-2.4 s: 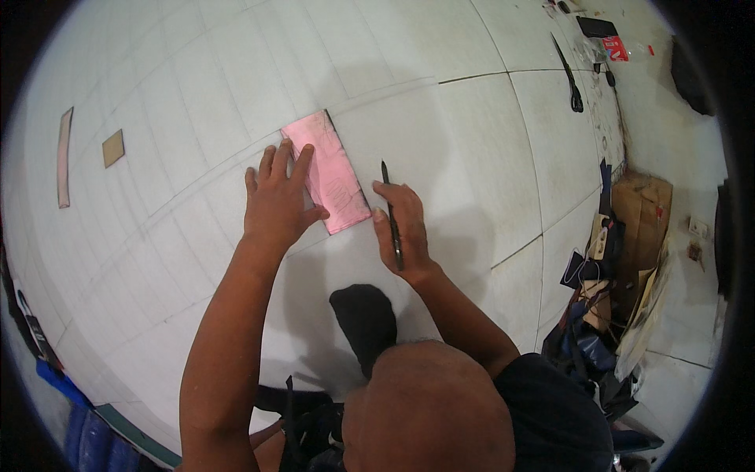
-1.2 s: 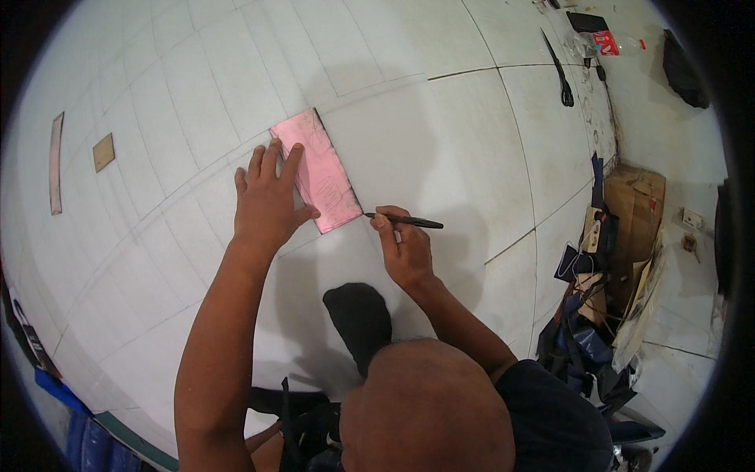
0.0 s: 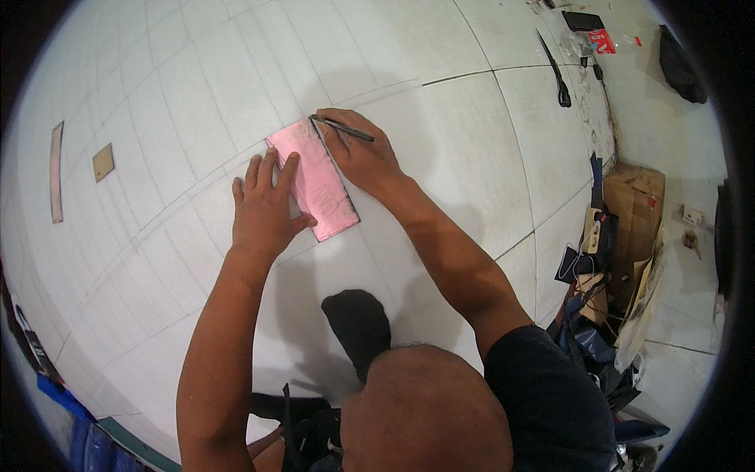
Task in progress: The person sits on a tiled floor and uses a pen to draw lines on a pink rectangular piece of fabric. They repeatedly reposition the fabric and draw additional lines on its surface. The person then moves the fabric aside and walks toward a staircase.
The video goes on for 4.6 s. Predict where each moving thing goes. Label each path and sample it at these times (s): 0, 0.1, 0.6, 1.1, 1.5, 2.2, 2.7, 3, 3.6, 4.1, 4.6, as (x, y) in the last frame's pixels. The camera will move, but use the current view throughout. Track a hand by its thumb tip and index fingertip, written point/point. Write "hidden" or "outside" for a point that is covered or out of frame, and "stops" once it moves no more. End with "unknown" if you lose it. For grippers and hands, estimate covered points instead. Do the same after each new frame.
pink rectangular template: (315, 179) (315, 180) (315, 179) (314, 180) (314, 179) (356, 161) stops
black pen: (342, 127) (343, 128) (378, 229) (387, 240) (345, 143) (389, 215) (388, 210) stops
left hand: (307, 226)/(293, 154) (306, 226)/(293, 154) (306, 222)/(293, 155) (305, 225)/(291, 156) (304, 223)/(291, 157) (357, 204)/(333, 143) (355, 202)/(332, 139) (355, 202)/(333, 139) (353, 201)/(329, 139) (349, 193)/(328, 137) (352, 200)/(328, 138)
right hand: (326, 127)/(323, 114) (327, 129)/(323, 115) (364, 223)/(359, 206) (373, 239)/(371, 227) (334, 162)/(339, 157) (381, 211)/(382, 199) (376, 206)/(381, 192) stops

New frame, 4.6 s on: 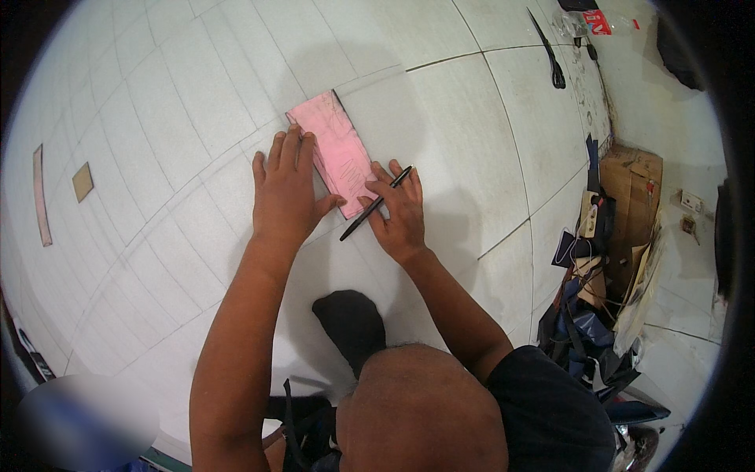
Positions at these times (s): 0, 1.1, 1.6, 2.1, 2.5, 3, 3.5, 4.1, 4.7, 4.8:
black pen: (376, 203) (395, 223) (431, 201) (362, 256) (396, 118) (365, 123) (417, 224) (422, 199) (380, 89) (407, 123)
right hand: (365, 202)/(367, 184) (366, 227)/(368, 219) (401, 203)/(404, 197) (352, 247)/(352, 230) (367, 113)/(368, 101) (350, 115)/(347, 101) (399, 213)/(398, 200) (396, 202)/(400, 190) (353, 103)/(353, 88) (370, 121)/(372, 105)

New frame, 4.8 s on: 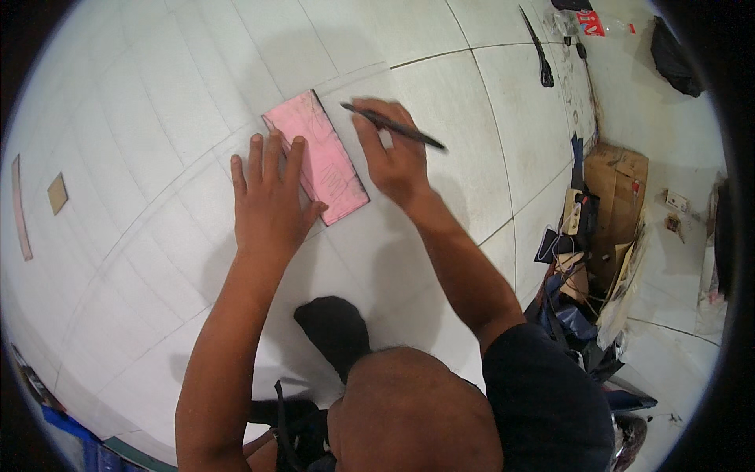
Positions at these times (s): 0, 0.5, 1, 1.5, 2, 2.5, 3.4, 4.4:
pink rectangular template: (319, 157) (369, 132) (362, 133) stops
black pen: (393, 125) (400, 198) (395, 200) (406, 198) (403, 199) (400, 202) stops
left hand: (318, 207)/(298, 139) (372, 176)/(350, 115) (360, 173)/(338, 115) (359, 166)/(337, 112) (361, 170)/(339, 113) (356, 171)/(341, 112) (367, 182)/(345, 118) unknown
right hand: (354, 122)/(356, 105) (380, 188)/(393, 168) (374, 193)/(387, 171) (384, 187)/(399, 166) (380, 192)/(397, 172) (375, 194)/(393, 175) stops

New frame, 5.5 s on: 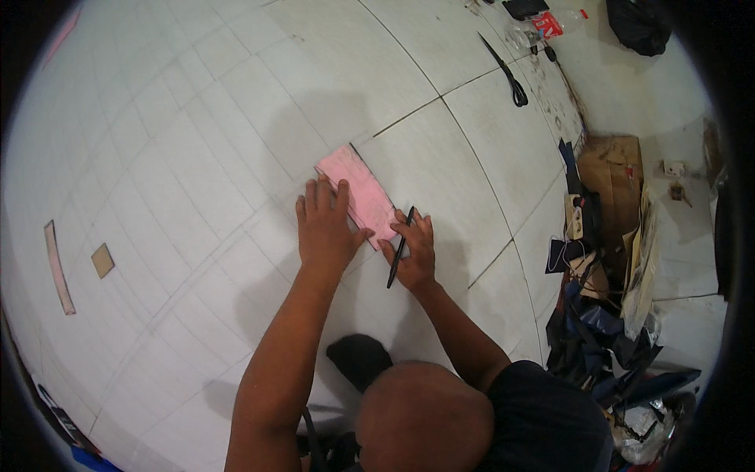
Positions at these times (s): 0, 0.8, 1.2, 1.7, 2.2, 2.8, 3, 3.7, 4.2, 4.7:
pink rectangular template: (359, 195) (358, 197) (360, 197) (361, 197) (361, 197) (361, 197) (359, 197) (361, 197) (359, 197) (233, 331)
black pen: (401, 247) (383, 159) (411, 211) (434, 247) (391, 273) (435, 229) (447, 224) (382, 160) (442, 252) (348, 338)
left hand: (366, 231)/(341, 181) (364, 237)/(348, 177) (363, 236)/(347, 178) (362, 235)/(346, 177) (363, 235)/(346, 177) (363, 236)/(347, 176) (362, 236)/(346, 176) (364, 237)/(348, 178) (364, 235)/(343, 178) (247, 344)/(215, 320)
right hand: (382, 243)/(393, 225) (361, 154)/(361, 145) (393, 204)/(391, 192) (416, 239)/(416, 230) (381, 272)/(381, 260) (408, 234)/(409, 232) (421, 221)/(420, 219) (362, 156)/(362, 145) (420, 246)/(420, 236) (335, 353)/(331, 340)

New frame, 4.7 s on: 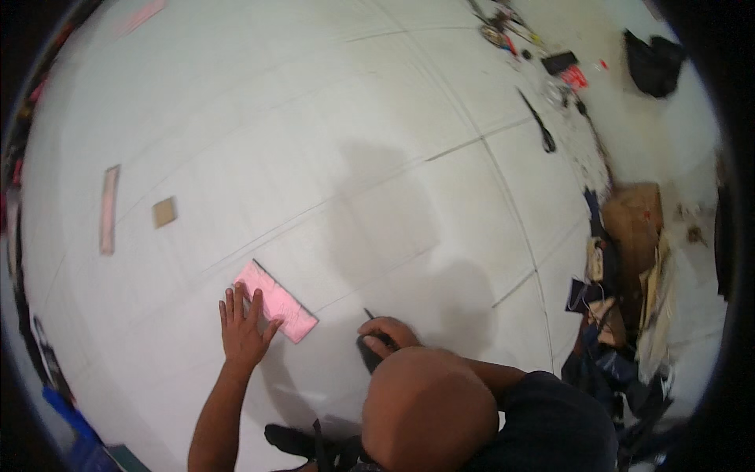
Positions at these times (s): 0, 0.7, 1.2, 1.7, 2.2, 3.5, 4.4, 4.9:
pink rectangular template: (275, 301) (233, 405) stops
black pen: (380, 330) (362, 327) (372, 287) (421, 240) (406, 254) (335, 306) (320, 337) (359, 342)
left hand: (282, 321)/(259, 291) (214, 388)/(188, 368) (201, 387)/(180, 372) (192, 409)/(175, 398) (191, 407)/(176, 397) (193, 407)/(178, 397) (259, 383)/(253, 357) (251, 367)/(247, 339)
right hand: (365, 342)/(363, 330) (357, 324)/(354, 317) (373, 319)/(373, 304) (407, 238)/(416, 226) (391, 253)/(400, 243) (321, 310)/(325, 298) (307, 345)/(308, 331) (351, 355)/(349, 343)

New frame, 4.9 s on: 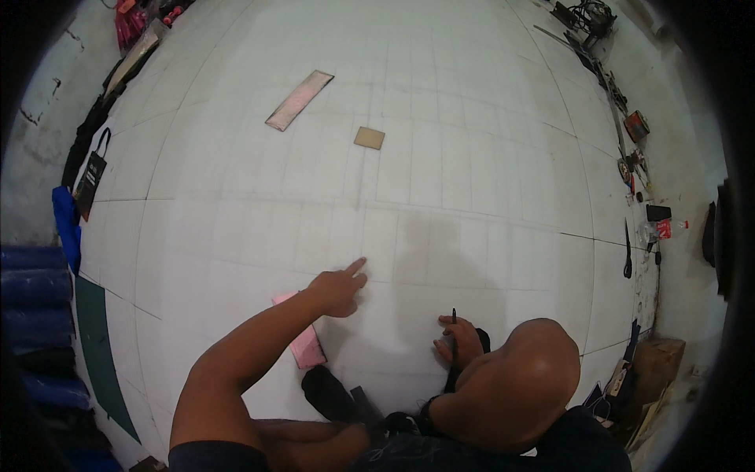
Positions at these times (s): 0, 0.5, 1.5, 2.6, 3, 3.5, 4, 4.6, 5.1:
left hand: (347, 307)/(356, 283) (316, 291)/(317, 270) (266, 275)/(263, 263) (225, 270)/(219, 261) (212, 261)/(204, 254) (198, 264)/(188, 257) (233, 271)/(219, 256) (280, 327)/(268, 292) (282, 328)/(269, 296)

